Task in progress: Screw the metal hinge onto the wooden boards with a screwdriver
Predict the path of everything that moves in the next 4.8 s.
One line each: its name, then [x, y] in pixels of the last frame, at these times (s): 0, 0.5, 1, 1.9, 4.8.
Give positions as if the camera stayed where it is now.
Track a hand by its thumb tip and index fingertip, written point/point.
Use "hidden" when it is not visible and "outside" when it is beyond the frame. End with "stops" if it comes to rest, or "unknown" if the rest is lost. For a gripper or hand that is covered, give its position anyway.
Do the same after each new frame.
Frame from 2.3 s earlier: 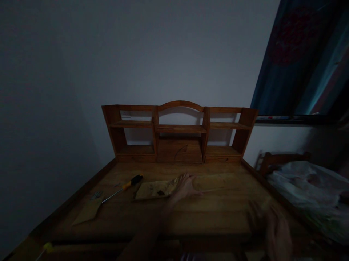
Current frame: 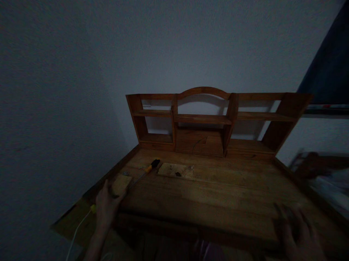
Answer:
small wooden board: [120, 185] [211, 200] [218, 205] [215, 194] [215, 194]
left hand: [125, 188]/[109, 179] [217, 207]/[207, 188] [211, 214]/[211, 198] [207, 199]/[210, 198] unknown
right hand: [287, 224]/[296, 210] [229, 211]/[224, 200] [222, 217]/[224, 199] [221, 203]/[219, 193] [238, 198]/[235, 195]

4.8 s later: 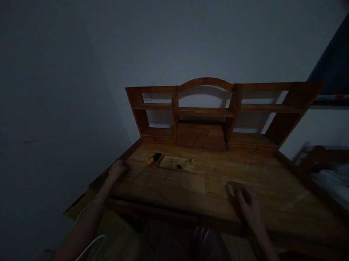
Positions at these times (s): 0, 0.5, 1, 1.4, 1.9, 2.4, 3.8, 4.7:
metal hinge: hidden hidden [148, 152] [212, 157] [210, 157] [210, 159] stops
right hand: [237, 190]/[235, 187] [238, 190]/[235, 187] [237, 189]/[234, 187] [238, 191]/[236, 185] [207, 163]/[209, 151] [208, 164]/[210, 153] [209, 165]/[210, 154] unknown

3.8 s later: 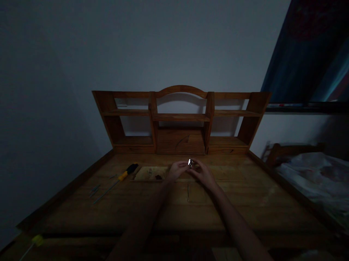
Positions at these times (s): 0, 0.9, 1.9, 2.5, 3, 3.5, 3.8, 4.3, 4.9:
metal hinge: [190, 163] [191, 165] [190, 161] [186, 169] [186, 169] [187, 169] [189, 166] [191, 162] [191, 163]
left hand: [192, 167]/[190, 164] [191, 166]/[189, 165] [190, 162]/[188, 162] [188, 163]/[187, 162] [189, 174]/[189, 167] [188, 174]/[190, 164] [191, 170]/[191, 158] [193, 166]/[190, 155] [192, 166]/[191, 157]

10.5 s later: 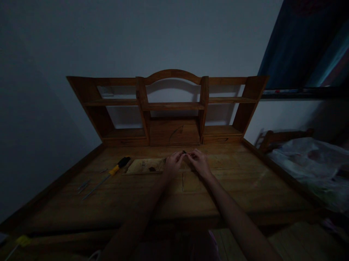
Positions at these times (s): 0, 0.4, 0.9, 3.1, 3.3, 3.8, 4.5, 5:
metal hinge: [184, 153] [185, 154] [184, 155] [186, 153] [186, 152] [181, 152] [187, 154] [189, 167]
left hand: [184, 155]/[186, 153] [183, 155]/[186, 152] [183, 155]/[186, 153] [186, 155]/[184, 154] [185, 153]/[182, 154] [182, 153]/[179, 153] [184, 155]/[184, 153] [182, 173]/[185, 162]
right hand: [187, 155]/[186, 155] [189, 152]/[188, 152] [187, 155]/[187, 154] [189, 153]/[189, 152] [190, 152]/[190, 151] [183, 160]/[182, 152] [191, 151]/[191, 152] [191, 163]/[191, 162]

